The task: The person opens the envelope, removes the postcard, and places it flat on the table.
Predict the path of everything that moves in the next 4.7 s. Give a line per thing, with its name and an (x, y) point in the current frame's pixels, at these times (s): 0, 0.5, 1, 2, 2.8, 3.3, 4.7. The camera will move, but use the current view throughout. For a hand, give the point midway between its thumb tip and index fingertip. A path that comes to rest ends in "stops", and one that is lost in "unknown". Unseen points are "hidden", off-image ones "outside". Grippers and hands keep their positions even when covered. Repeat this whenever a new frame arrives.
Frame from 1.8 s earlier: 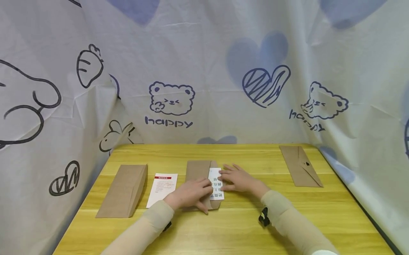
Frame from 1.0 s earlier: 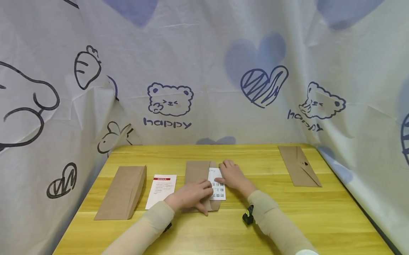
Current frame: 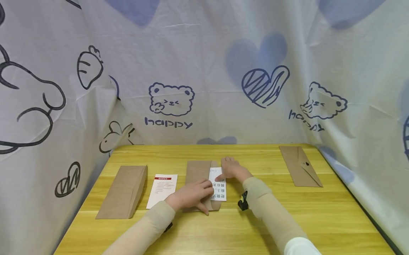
white postcard with green text: (217, 184) (221, 184) (233, 185) (239, 186) stops
left hand: (207, 202) (208, 202) (209, 202) (209, 203) (214, 190) (229, 176) (274, 182)
right hand: (217, 170) (221, 168) (233, 169) (238, 172) (243, 168) (273, 164) (298, 179)

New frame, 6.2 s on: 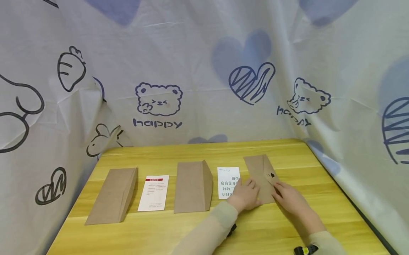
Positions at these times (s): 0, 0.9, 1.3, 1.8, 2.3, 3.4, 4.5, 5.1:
right hand: (268, 185) (271, 175) (280, 174) (281, 179) (281, 179) (282, 179) (280, 179) (274, 174)

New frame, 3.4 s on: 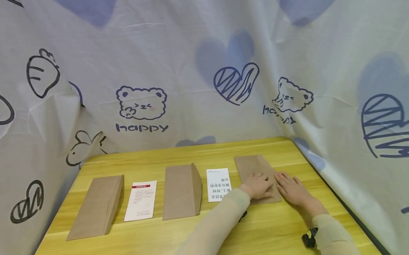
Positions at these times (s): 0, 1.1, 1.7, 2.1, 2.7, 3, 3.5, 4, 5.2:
dark green postcard: hidden hidden hidden hidden (262, 168) (264, 172) (270, 178) (271, 177) (274, 179)
right hand: (270, 178) (269, 178) (263, 174) (261, 174) (261, 173) (260, 172) (266, 172) (264, 166) (267, 161)

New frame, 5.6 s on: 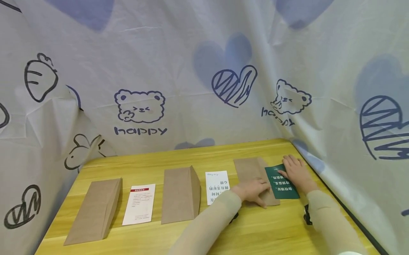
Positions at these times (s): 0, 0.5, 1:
dark green postcard: (282, 182) (292, 181) (293, 181)
right hand: (275, 164) (285, 164) (286, 164)

